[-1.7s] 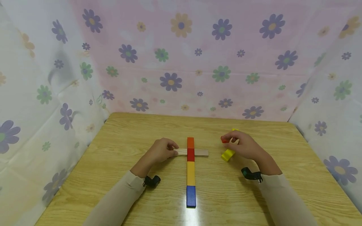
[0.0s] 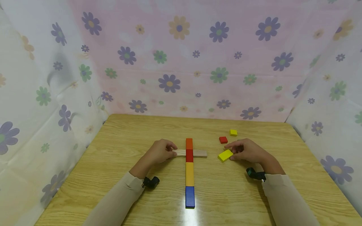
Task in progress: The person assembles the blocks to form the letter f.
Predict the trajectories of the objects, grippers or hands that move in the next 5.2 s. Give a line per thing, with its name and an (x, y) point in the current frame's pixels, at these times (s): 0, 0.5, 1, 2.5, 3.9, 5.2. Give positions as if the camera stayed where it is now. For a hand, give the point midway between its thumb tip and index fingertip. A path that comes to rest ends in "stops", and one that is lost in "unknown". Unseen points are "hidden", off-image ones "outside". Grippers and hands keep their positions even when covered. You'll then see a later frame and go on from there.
yellow rectangular block: (225, 155) (225, 153) (219, 141) (202, 135) (196, 135) (196, 135)
right hand: (232, 154) (231, 153) (226, 142) (209, 134) (203, 133) (204, 133)

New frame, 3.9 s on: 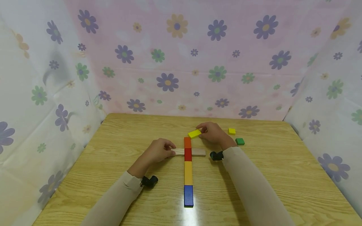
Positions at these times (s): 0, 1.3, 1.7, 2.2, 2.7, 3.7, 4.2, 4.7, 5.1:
right hand: (201, 132) (202, 132) (202, 132) (202, 132) (201, 132) (203, 130) (212, 127) (224, 129) (233, 132)

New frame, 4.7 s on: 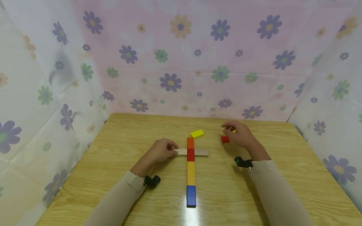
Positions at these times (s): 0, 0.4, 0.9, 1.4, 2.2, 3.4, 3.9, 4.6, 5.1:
small red square block: (225, 139) (225, 139) (225, 139) (225, 139) (226, 133) (213, 132) (210, 132) stops
right hand: (226, 129) (235, 132) (233, 139) (232, 140) (231, 134) (218, 132) (215, 133) stops

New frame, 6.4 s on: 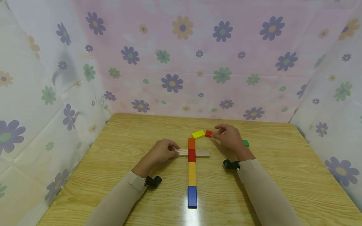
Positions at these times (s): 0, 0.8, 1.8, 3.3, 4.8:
small yellow square block: hidden hidden (235, 135) (230, 134) (219, 136)
right hand: (217, 132) (235, 130) (239, 136) (236, 135) (224, 139)

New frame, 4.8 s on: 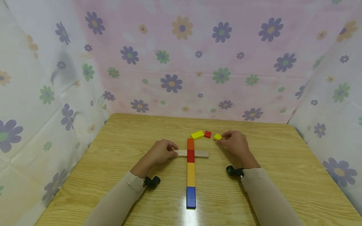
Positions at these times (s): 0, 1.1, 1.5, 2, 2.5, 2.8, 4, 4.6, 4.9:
right hand: (223, 140) (220, 140) (220, 140) (219, 140) (219, 140) (221, 140) (249, 142) stops

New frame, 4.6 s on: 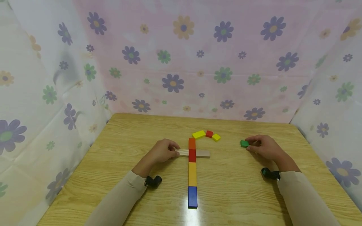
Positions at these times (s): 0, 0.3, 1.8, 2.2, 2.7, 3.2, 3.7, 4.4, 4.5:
small green square block: (244, 144) (243, 143) (225, 144) (224, 144) stops
right hand: (250, 144) (249, 144) (230, 146) (229, 146) stops

